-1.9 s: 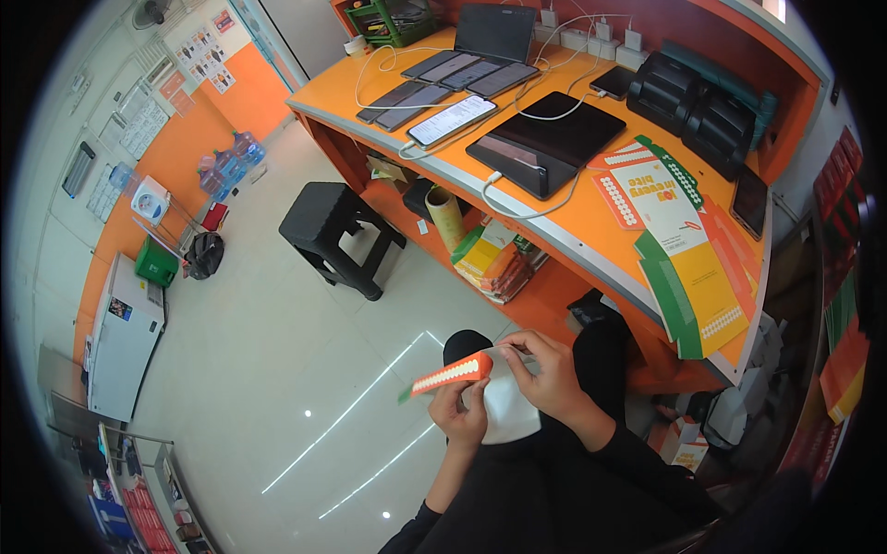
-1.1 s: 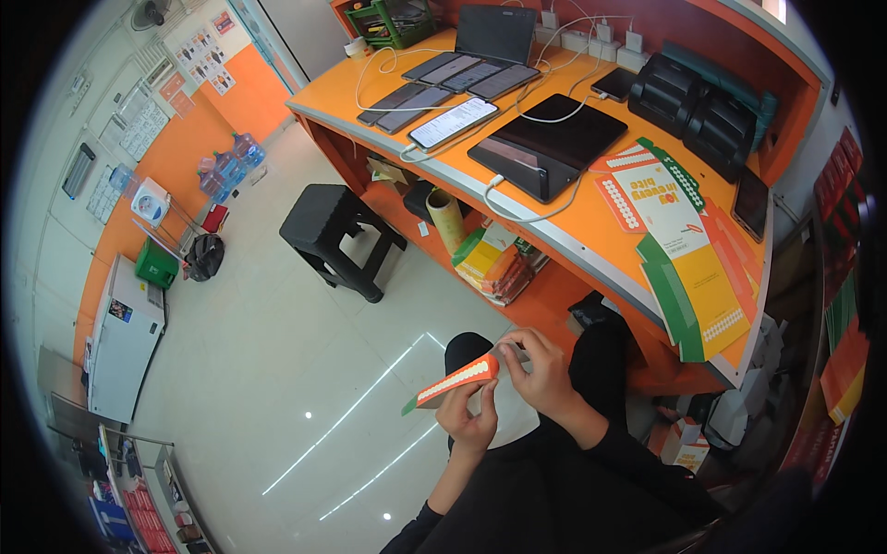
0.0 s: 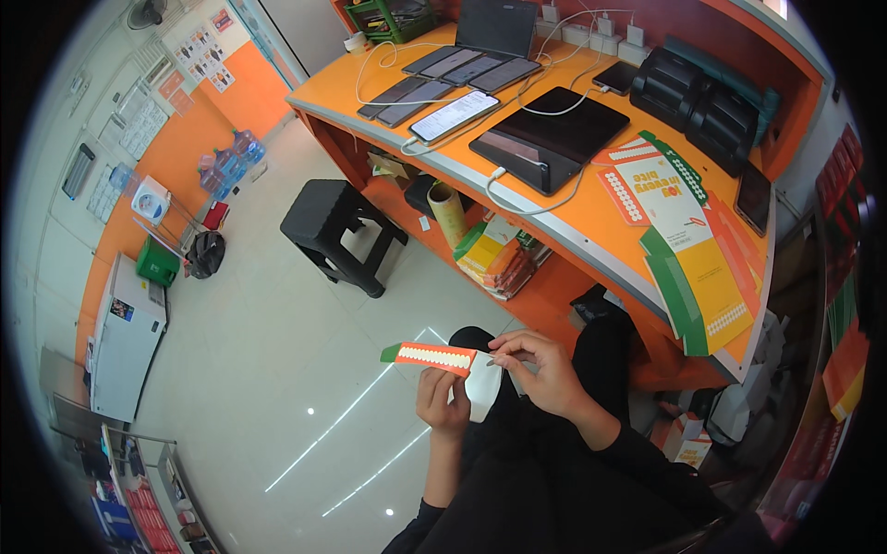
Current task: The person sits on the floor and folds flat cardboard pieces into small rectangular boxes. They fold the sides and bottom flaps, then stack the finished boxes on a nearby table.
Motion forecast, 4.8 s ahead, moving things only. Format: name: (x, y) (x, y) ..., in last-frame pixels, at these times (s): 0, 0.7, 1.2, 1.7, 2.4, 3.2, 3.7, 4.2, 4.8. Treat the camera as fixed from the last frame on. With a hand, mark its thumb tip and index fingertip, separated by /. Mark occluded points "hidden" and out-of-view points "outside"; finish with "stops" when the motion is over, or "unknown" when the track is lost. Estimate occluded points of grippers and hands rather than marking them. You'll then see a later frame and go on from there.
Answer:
folded cardboard food box: (455, 368) (446, 377) (444, 373) (445, 375) (452, 364) (461, 365) (501, 363) (508, 339) (525, 360)
left hand: (457, 371)/(457, 369) (474, 376)/(470, 369) (477, 373)/(470, 368) (475, 374)/(470, 364) (484, 363)/(481, 354) (483, 355)/(475, 344) (452, 352)/(419, 332) (462, 360)/(467, 339) (464, 369)/(470, 359)
right hand: (498, 360)/(497, 355) (495, 368)/(495, 363) (496, 369)/(496, 358) (501, 372)/(497, 362) (503, 365)/(505, 354) (501, 355)/(501, 343) (522, 333)/(544, 313) (506, 363)/(506, 354) (515, 362)/(512, 355)

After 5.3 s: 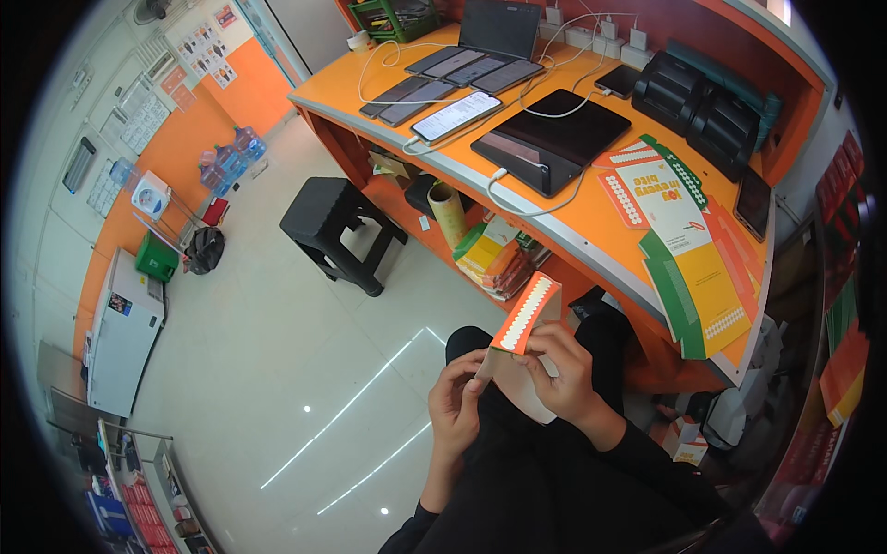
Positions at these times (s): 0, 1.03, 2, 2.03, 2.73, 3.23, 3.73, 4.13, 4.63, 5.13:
folded cardboard food box: (523, 349) (524, 347) (534, 373) (534, 373) (540, 361) (533, 318) (500, 369) (535, 384) (692, 472) hidden
left hand: (474, 377)/(477, 364) (492, 379)/(487, 370) (490, 374)/(486, 370) (490, 373)/(486, 369) (507, 368)/(485, 336) (503, 354)/(483, 330) (441, 328)/(452, 326) (477, 333)/(485, 334) (729, 394)/(737, 361) unknown
right hand: (519, 357)/(520, 349) (509, 369)/(506, 359) (510, 374)/(506, 358) (509, 374)/(506, 359) (511, 360)/(507, 346) (499, 356)/(490, 344) (520, 328)/(532, 300) (545, 346)/(554, 328) (738, 414)/(769, 392) unknown

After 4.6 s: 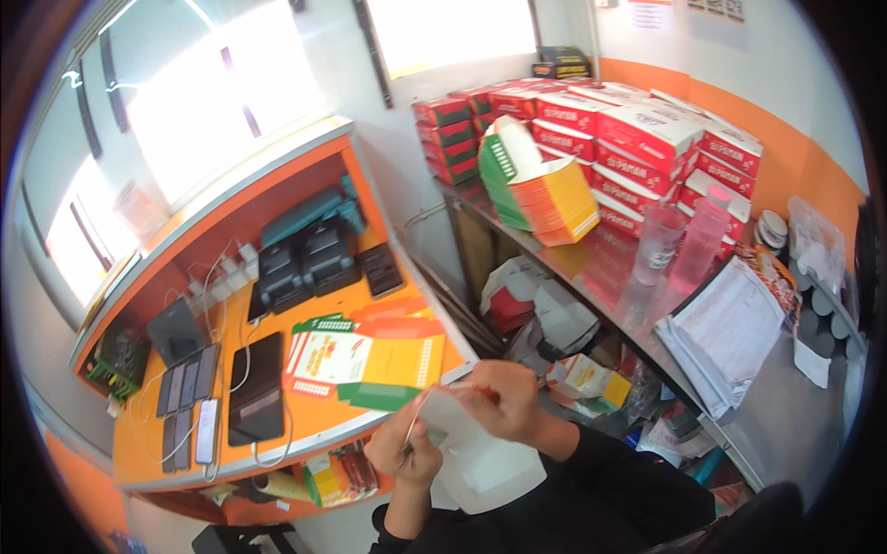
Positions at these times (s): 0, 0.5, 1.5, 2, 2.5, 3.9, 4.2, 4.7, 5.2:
folded cardboard food box: (478, 450) (555, 159) (578, 163) (571, 161) (565, 172) (579, 172) stops
left hand: (416, 418)/(411, 394) (503, 170)/(478, 146) (583, 251)/(589, 212) (592, 267)/(590, 215) (595, 273)/(587, 222) (400, 295)/(391, 280) (404, 282)/(373, 263) (409, 263)/(362, 249) (402, 253)/(355, 245)
right hand: (452, 403)/(455, 367) (537, 221)/(564, 142) (551, 194)/(585, 146) (546, 188)/(582, 150) (547, 198)/(571, 157) stops

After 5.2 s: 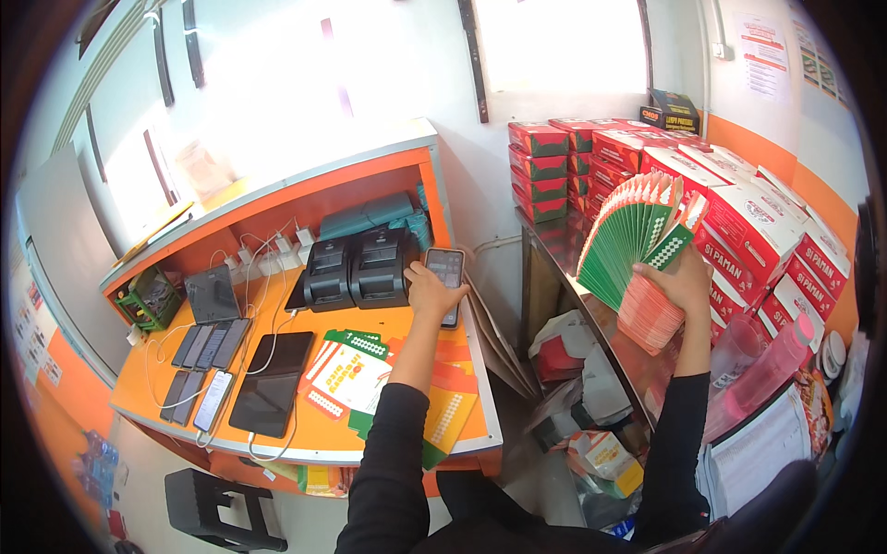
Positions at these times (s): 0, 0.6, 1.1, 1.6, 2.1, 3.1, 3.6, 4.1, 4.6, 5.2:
stack of nested food boxes: (638, 260) (636, 255) (634, 257) (645, 263) (644, 266) (651, 277) (654, 319) stops
black smartphone in a light case: (443, 284) (436, 239) (437, 245) stops
left hand: (464, 286)/(417, 265) (460, 247)/(415, 233) (469, 270)/(412, 240) (464, 277)/(413, 250) (459, 316)/(409, 266) (437, 414)/(409, 376) (647, 314)/(638, 286) (652, 319)/(644, 300) (657, 322)/(637, 318) (659, 323)/(643, 313)
right hand: (638, 271)/(672, 238) (639, 271)/(671, 236) (641, 291)/(673, 241) (652, 312)/(680, 256) (650, 303)/(683, 258) (667, 260)/(681, 254) (691, 270)/(692, 278) (678, 288)/(689, 284) (692, 301)/(698, 287) (693, 307)/(704, 300)

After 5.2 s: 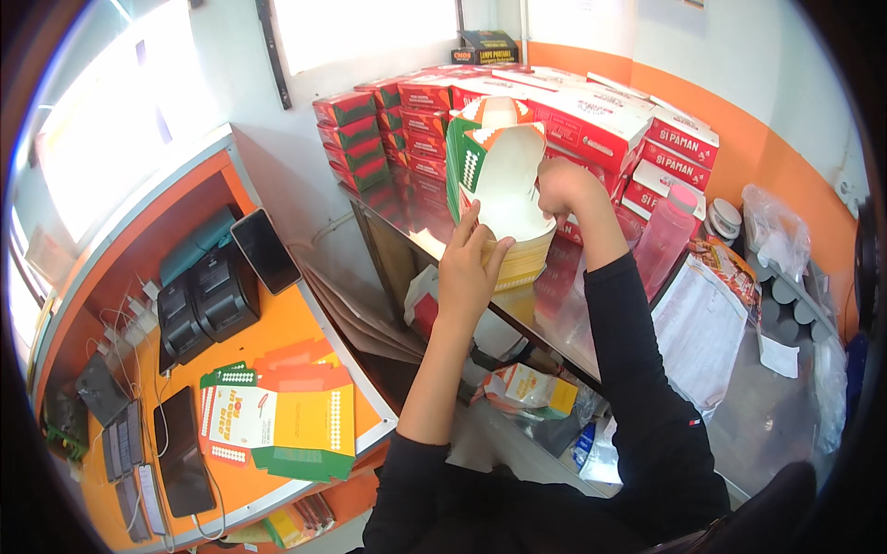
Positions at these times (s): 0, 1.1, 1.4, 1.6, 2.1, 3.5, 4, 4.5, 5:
stack of nested food boxes: (507, 241) (484, 232) stops
bunch of flat printed cardboard blanks: (279, 415) (279, 415) (279, 415) (277, 419) (278, 392) (251, 375) (301, 425) (287, 428) (283, 424)
left hand: (509, 242)/(487, 238) (365, 453)/(316, 415) (331, 490)/(293, 461) (320, 485)/(287, 464) (246, 411)/(208, 413) (197, 431)/(183, 426) (357, 503)/(332, 484) (343, 500)/(330, 489) (340, 499)/(329, 484)
right hand: (544, 215)/(553, 206) (354, 388)/(341, 359) (368, 476)/(315, 438) (358, 468)/(315, 436) (326, 390)/(315, 332) (300, 323)/(299, 310) (375, 483)/(354, 479) (365, 467)/(357, 458) (360, 467)/(352, 456)

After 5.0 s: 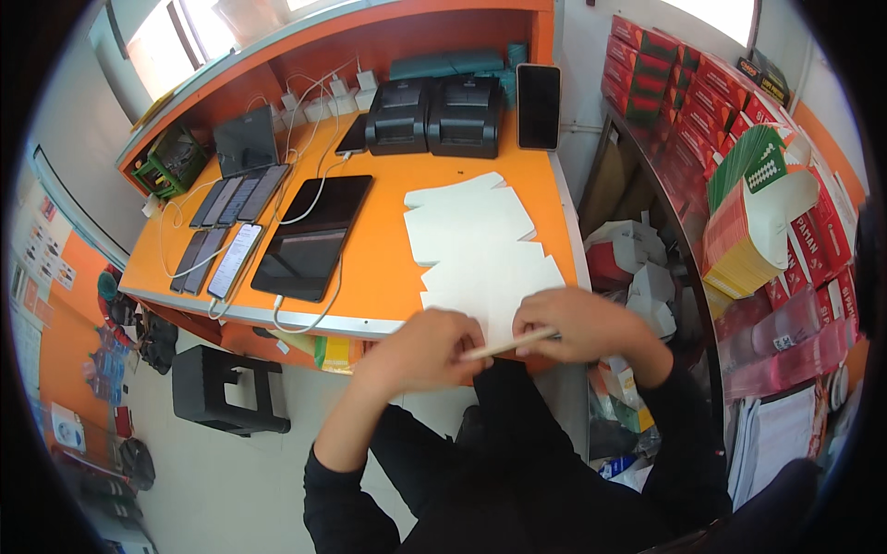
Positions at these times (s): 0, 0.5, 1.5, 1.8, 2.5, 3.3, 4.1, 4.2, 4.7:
bunch of flat printed cardboard blanks: (482, 266) (500, 308) (491, 292) (490, 277) (496, 318) (504, 345) (508, 379) (509, 375) (477, 175)
left hand: (479, 370)/(476, 350) (450, 367)/(458, 345) (457, 343)/(438, 329) (456, 309)/(441, 310) (456, 354)/(455, 329) (436, 334)/(444, 317) (465, 357)/(460, 301) (455, 347)/(458, 297) (468, 273)/(458, 264)
right hand: (526, 353)/(524, 337) (553, 395)/(552, 344) (530, 336)/(538, 288) (521, 307)/(527, 289) (547, 330)/(542, 312) (552, 331)/(539, 320) (545, 350)/(529, 291) (545, 337)/(530, 286) (518, 268)/(523, 244)

